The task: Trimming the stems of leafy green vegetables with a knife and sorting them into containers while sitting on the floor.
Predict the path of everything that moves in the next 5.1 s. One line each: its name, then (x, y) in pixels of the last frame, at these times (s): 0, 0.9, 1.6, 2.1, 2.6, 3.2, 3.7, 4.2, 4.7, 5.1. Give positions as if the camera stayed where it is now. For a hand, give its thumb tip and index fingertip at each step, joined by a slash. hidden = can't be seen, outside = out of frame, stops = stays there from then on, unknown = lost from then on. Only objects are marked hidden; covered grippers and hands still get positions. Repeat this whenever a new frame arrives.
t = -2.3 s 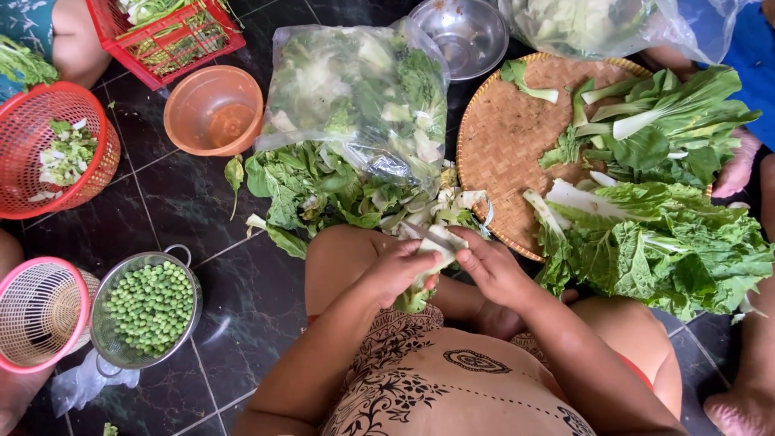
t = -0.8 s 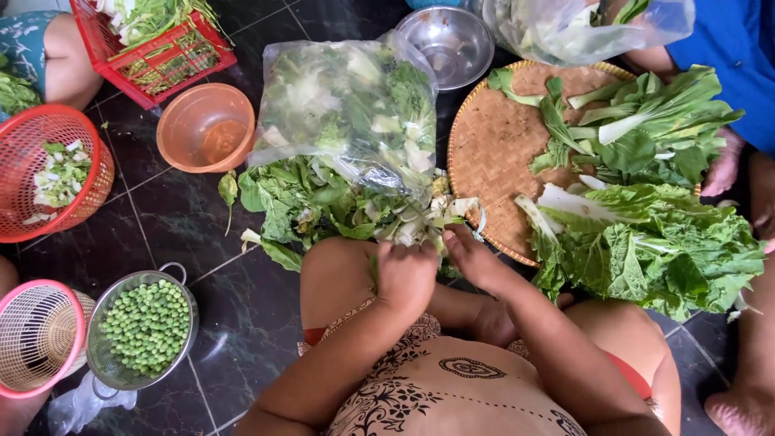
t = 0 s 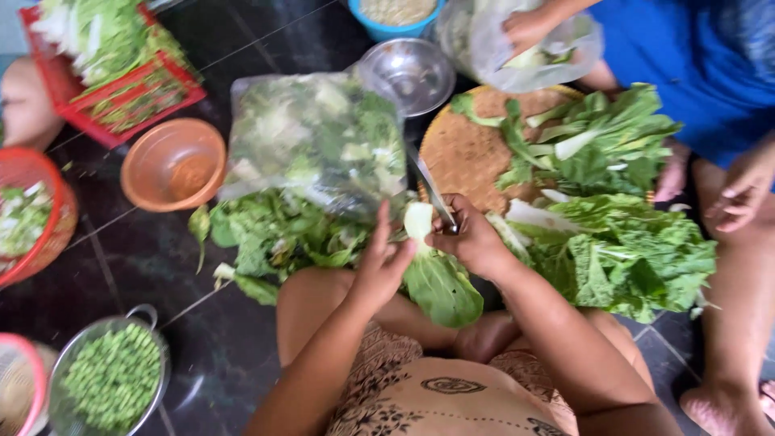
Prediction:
kitchen knife: (435, 194) (468, 186) (453, 227) (400, 257) (384, 283) (393, 286) (389, 257) (390, 257) (395, 281) (400, 304)
napa cabbage leaf: hidden hidden (258, 241) (273, 284) (346, 308) (376, 313) (382, 335) (381, 345) (369, 352) (371, 359)
left hand: (413, 241)/(383, 202) (314, 225)/(321, 217) (303, 226)/(295, 206) (292, 258)/(291, 262) (356, 267)/(356, 269) (384, 279)/(379, 275) (395, 292)/(388, 299) (397, 300)/(392, 305) (380, 307)/(376, 300) (377, 306)/(373, 307)
right hand: (430, 240)/(435, 201) (481, 202)/(481, 189) (463, 254)/(467, 235) (421, 268)/(410, 286) (411, 302)/(404, 291) (413, 301)/(413, 284) (411, 274)/(412, 265) (408, 265)/(416, 273) (423, 289)/(430, 297) (422, 321)/(437, 322)

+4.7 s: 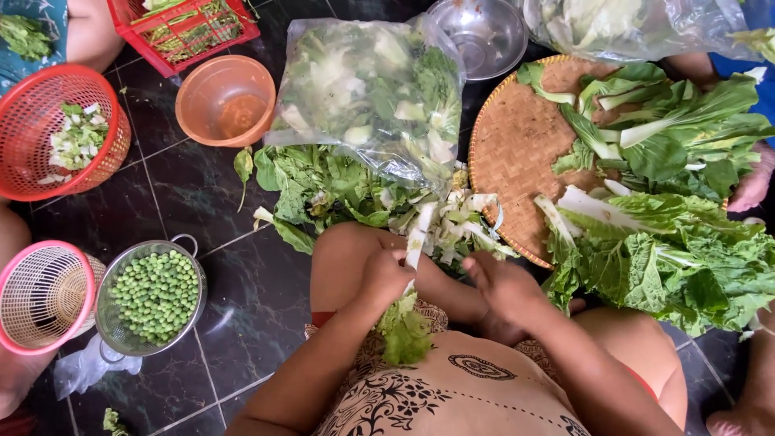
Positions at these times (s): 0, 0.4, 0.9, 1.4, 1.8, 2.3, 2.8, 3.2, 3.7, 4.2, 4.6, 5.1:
kitchen knife: (434, 249) (437, 273) (447, 246) (464, 241) (436, 257) (439, 224) (442, 194) (502, 191) (574, 188) (534, 257) (474, 221) (484, 213)
napa cabbage leaf: (404, 315) (407, 322) (413, 320) (410, 317) (407, 321) (410, 318) (428, 269) (545, 247) (634, 220) stops
slender bok choy leaf: hidden hidden hidden hidden hidden hidden hidden hidden hidden hidden (312, 188) (419, 287)
left hand: (416, 273)/(411, 266) (414, 272)/(408, 272) (424, 280)/(417, 272) (416, 275)/(418, 265) (433, 269)/(434, 264) (437, 265)/(438, 260) (413, 219)/(411, 212) (440, 223)/(433, 209) (342, 201)/(348, 193) (372, 181)/(360, 176) (326, 192)/(316, 186) (398, 290)/(400, 253)
right hand: (466, 261)/(470, 271) (459, 293)/(473, 296) (458, 263)/(478, 262) (470, 229)/(467, 255) (467, 266)/(444, 245) (448, 249)/(436, 240) (439, 233)/(441, 200) (538, 222)/(543, 205) (592, 222)/(595, 195) (526, 269)/(530, 253) (462, 256)/(463, 249) (459, 248)/(463, 237)

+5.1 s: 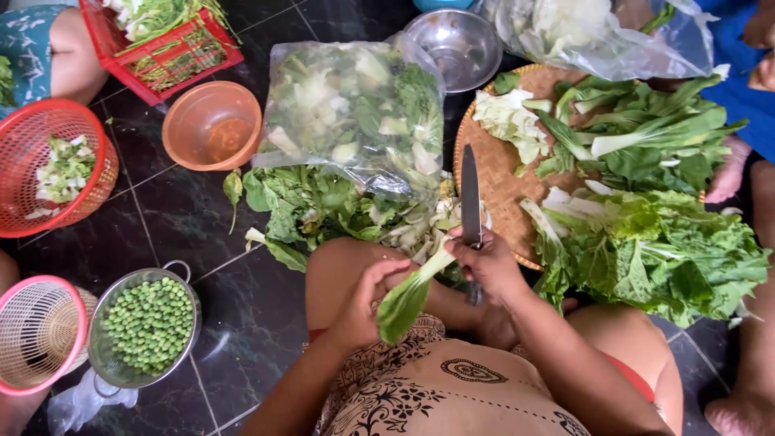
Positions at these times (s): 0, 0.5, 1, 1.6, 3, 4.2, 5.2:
kitchen knife: (471, 216) (444, 246) (416, 277) (408, 261) (452, 227) (447, 239) (427, 235)
slender bok choy leaf: (412, 291) (406, 315) (397, 325) (393, 335) (431, 277) hidden hidden
left hand: (392, 294)/(391, 258) (425, 264)/(430, 273) (429, 281)/(435, 289) (432, 283)/(430, 295) (411, 263)/(410, 252) (350, 207)/(347, 209) (342, 278)/(350, 277)
right hand: (449, 250)/(452, 240) (467, 256)/(451, 263) (451, 284)/(432, 262) (438, 271)/(424, 264) (443, 259)/(470, 209) (455, 261)/(458, 259) (422, 250)/(420, 248)

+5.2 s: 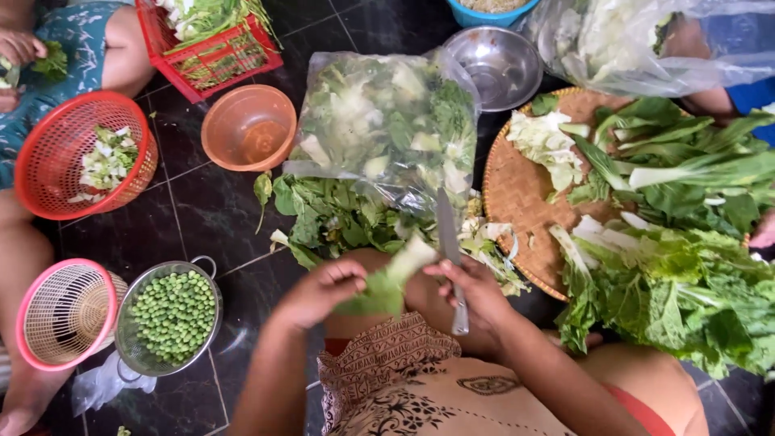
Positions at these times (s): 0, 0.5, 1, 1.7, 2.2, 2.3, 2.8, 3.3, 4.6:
kitchen knife: (451, 246) (467, 239) (468, 252) (445, 283) (457, 242) (464, 236) (471, 235) (479, 233) (505, 249)
small bok choy leaf: (387, 282) (420, 315) (411, 318) (431, 290) (445, 271) (425, 303) (450, 323) (471, 297) hidden
left hand: (362, 283)/(371, 282) (438, 294)/(442, 286) (424, 293)/(424, 278) (432, 291)/(430, 285) (448, 274)/(443, 266) (444, 267)/(446, 265) (462, 279)/(473, 288) (474, 270)/(472, 278) (333, 208)/(328, 198)
right hand: (445, 261)/(442, 259) (459, 265)/(455, 268) (485, 290)/(485, 292) (471, 316)/(474, 306) (472, 274)/(476, 278) (483, 274)/(483, 275) (474, 287)/(475, 271) (464, 274)/(475, 255) (513, 283)/(513, 271)

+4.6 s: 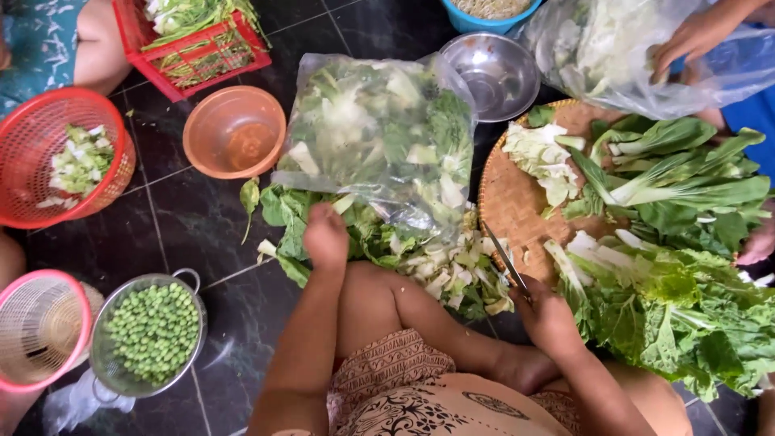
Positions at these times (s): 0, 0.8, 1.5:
kitchen knife: (507, 263) (481, 299) (460, 302)
pale-stemmed bok choy leaf: (338, 210) (430, 306) (442, 337)
left hand: (332, 217)/(326, 207) (439, 276)/(439, 268) (461, 312)/(472, 315)
right hand: (515, 298)/(515, 286) (498, 319)/(489, 309) (493, 319)/(496, 303)

